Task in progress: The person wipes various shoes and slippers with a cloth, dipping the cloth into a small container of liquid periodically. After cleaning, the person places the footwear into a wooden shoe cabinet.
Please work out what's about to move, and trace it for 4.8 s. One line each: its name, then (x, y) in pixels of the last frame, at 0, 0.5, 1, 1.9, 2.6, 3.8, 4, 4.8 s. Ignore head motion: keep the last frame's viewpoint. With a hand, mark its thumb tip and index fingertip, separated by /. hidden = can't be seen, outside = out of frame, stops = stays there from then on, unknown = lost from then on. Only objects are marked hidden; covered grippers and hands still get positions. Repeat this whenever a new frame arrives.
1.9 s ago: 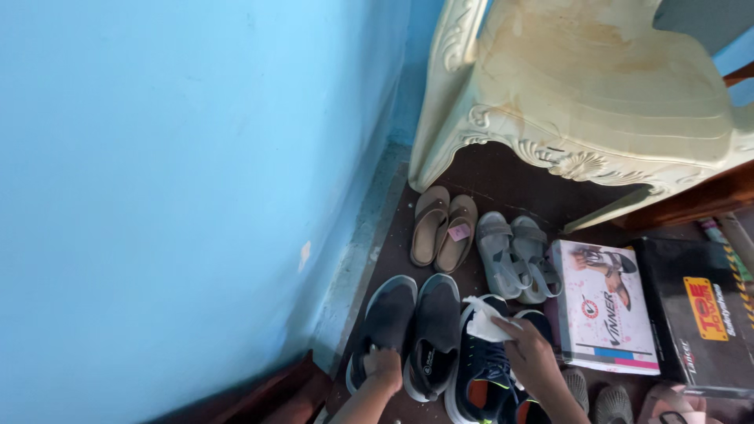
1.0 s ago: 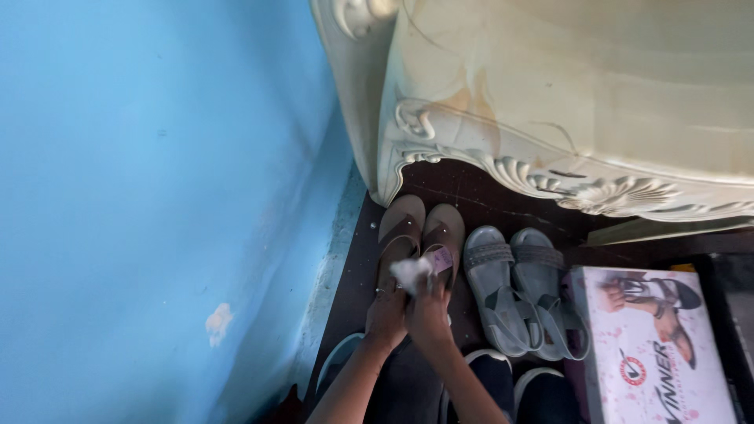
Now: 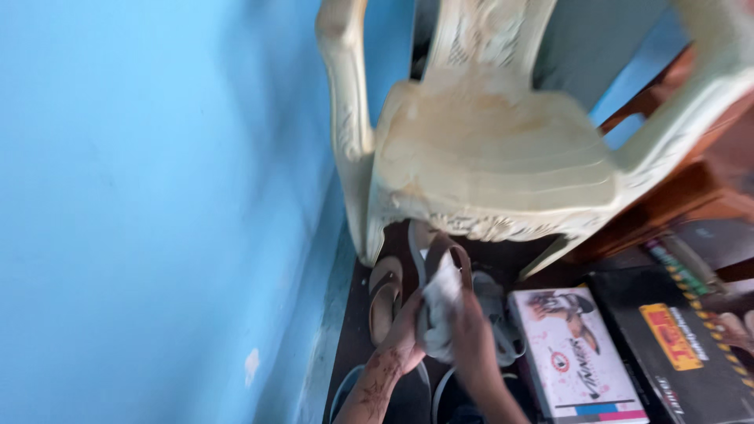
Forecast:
brown flip-flop with pink tag: (438, 265) (495, 366) (563, 379) (541, 355) outside (482, 264) (434, 296) (439, 324)
white wipe: (442, 300) (511, 398) outside (620, 339) (589, 351) outside (449, 410) (445, 399)
left hand: (418, 292)/(443, 293) (460, 395)/(496, 401) (497, 404)/(539, 416) (511, 377)/(523, 369) (509, 387)/(552, 408) (460, 316)/(487, 320) (417, 318)/(450, 321) (411, 325)/(395, 321)
right hand: (456, 313)/(445, 304) outside/(496, 397) outside (577, 390)/(606, 341) (604, 237)/(593, 247) (518, 376)/(518, 354) outside/(464, 412) (450, 346)/(444, 358)

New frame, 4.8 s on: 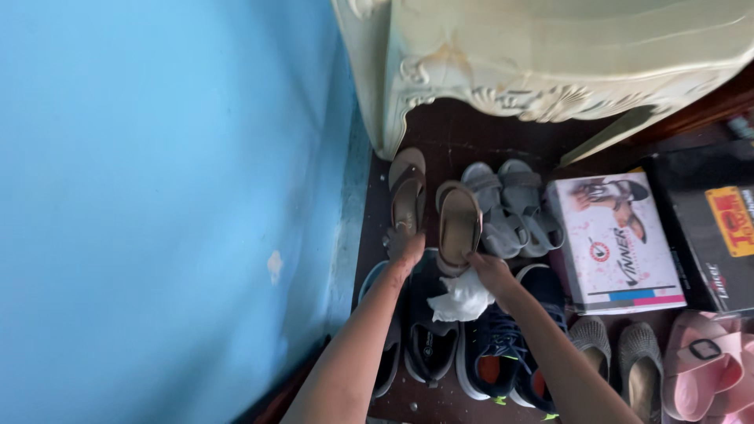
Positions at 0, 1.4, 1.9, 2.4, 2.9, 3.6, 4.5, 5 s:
brown flip-flop with pink tag: (457, 227) (433, 210) stops
brown flip-flop: (406, 198) (411, 212) (508, 273) outside outside outside outside (627, 356)
white wipe: (461, 299) (444, 284) (495, 354) (691, 397) (642, 359) (686, 273) outside (638, 401)
left hand: (426, 229)/(409, 224) (427, 248)/(398, 239) (447, 238)/(493, 244) (582, 312)/(626, 329) (618, 342)/(644, 356) (648, 336)/(639, 340) (550, 334)/(597, 359) (536, 260)/(594, 274)
right hand: (469, 249)/(462, 260) (423, 229)/(431, 239) (492, 291)/(504, 271) (664, 413)/(719, 378) (634, 355)/(669, 319) (681, 245)/(743, 208) outside (703, 395)/(709, 363)

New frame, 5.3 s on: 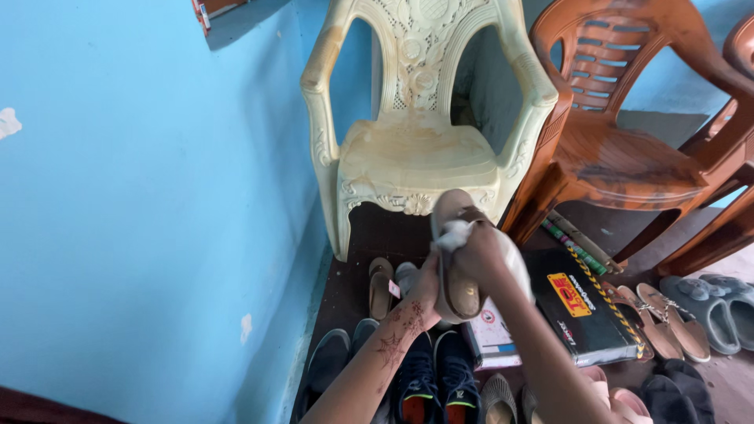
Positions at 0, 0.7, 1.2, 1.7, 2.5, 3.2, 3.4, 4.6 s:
brown flip-flop: (457, 256) (392, 224) (390, 215) (366, 245) (355, 276) (358, 266) (358, 266) hidden
white wipe: (477, 245) (453, 318) (418, 234) (415, 291) (416, 291) (481, 304) (531, 323) outside
left hand: (432, 248)/(463, 254) (365, 231)/(397, 228) (373, 224)/(400, 217) (355, 237)/(370, 255) (350, 292)/(341, 294) (467, 285)/(470, 287) (513, 292)/(518, 297) outside
right hand: (449, 247)/(451, 238) (484, 291)/(475, 283) (408, 229)/(416, 220) (392, 255)/(397, 248) (406, 277)/(407, 275) (491, 280)/(491, 292) (587, 319)/(581, 321) outside

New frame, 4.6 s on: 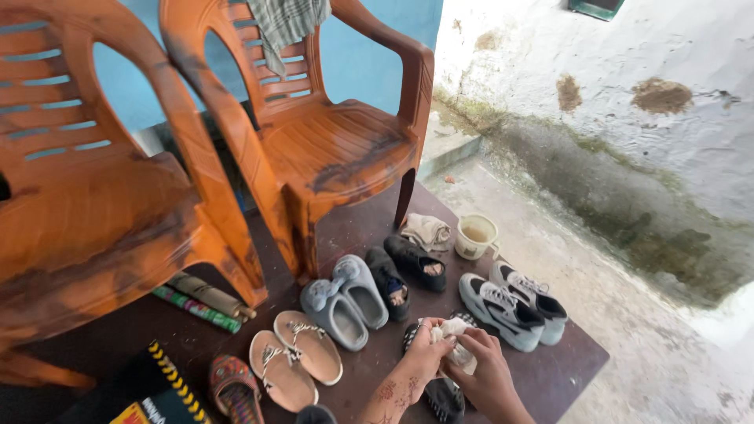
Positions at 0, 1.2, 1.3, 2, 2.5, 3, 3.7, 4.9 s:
white wipe: (454, 343) (485, 198) stops
beige cloth: (426, 232) (387, 249) (388, 247) (473, 266) (477, 243) (479, 247) (524, 240) (516, 265)
pair of white and black sneakers: (512, 306) (512, 306) (512, 306) (512, 306) (512, 306) (512, 306) (513, 241) (503, 240)
left hand: (452, 337)/(449, 323) (400, 269)/(385, 247) (398, 265)/(389, 245) (458, 297)/(455, 291) (485, 307)/(484, 306) (488, 301)/(487, 299) (519, 284)/(477, 277) (534, 285)/(507, 282)
right hand: (445, 358)/(455, 332) (446, 253)/(443, 238) (452, 260)/(450, 252) (466, 298)/(461, 272) (468, 253)/(473, 243) (472, 266)/(475, 261) (506, 229)/(511, 224) (513, 256)/(507, 257)

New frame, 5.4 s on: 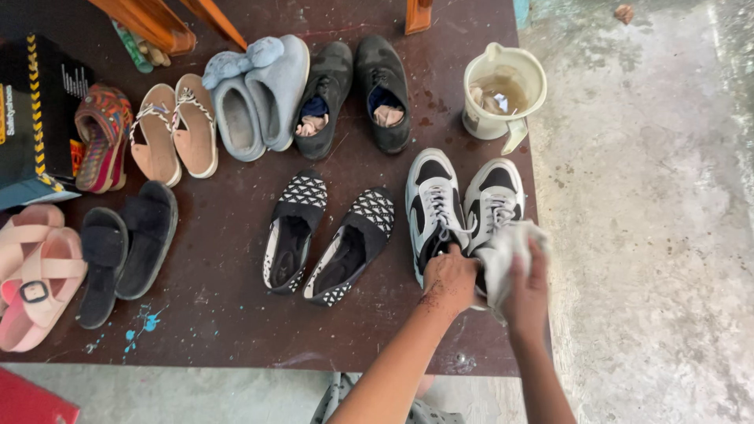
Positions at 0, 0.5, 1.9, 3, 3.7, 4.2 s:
beige cloth: (509, 259) (544, 245) (536, 263) (544, 225) (348, 126) (311, 207)
pair of white and black sneakers: (465, 224) (466, 228) (471, 199) (445, 227) (471, 208) (471, 208)
left hand: (489, 308)/(472, 271) (523, 262)/(488, 240) (411, 192)/(450, 201) (452, 291)/(448, 253) (362, 232)/(335, 202) (356, 221)/(338, 193)
right hand: (527, 258)/(532, 243) (550, 251)/(569, 232) (502, 284)/(527, 264) (555, 245)/(566, 238) (367, 181)/(346, 150) (317, 217)/(309, 206)

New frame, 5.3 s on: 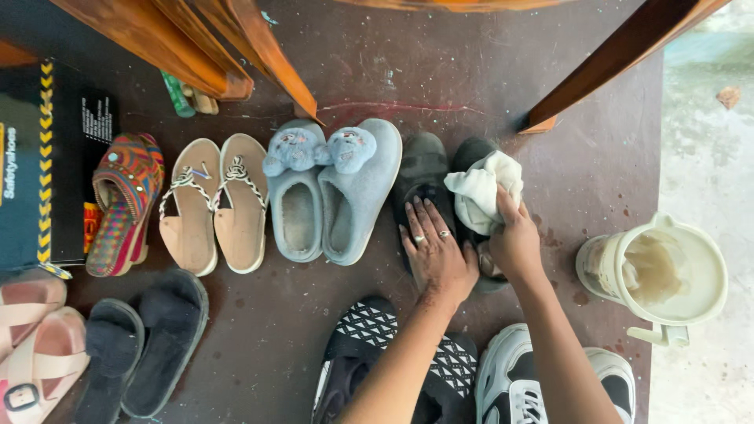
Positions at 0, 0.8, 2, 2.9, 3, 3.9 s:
beige cloth: (484, 191) (451, 146) (413, 157) (385, 216) (382, 251) (331, 195)
left hand: (467, 246)/(425, 203) (407, 282)/(380, 223) (423, 261)/(405, 220) (384, 258)/(369, 217) (382, 258)/(369, 213) (337, 235)/(306, 202)
right hand: (508, 228)/(495, 183) (443, 205)/(441, 163) (423, 240)/(407, 196) (405, 238)/(409, 225) (402, 244)/(405, 229) (335, 220)/(332, 192)

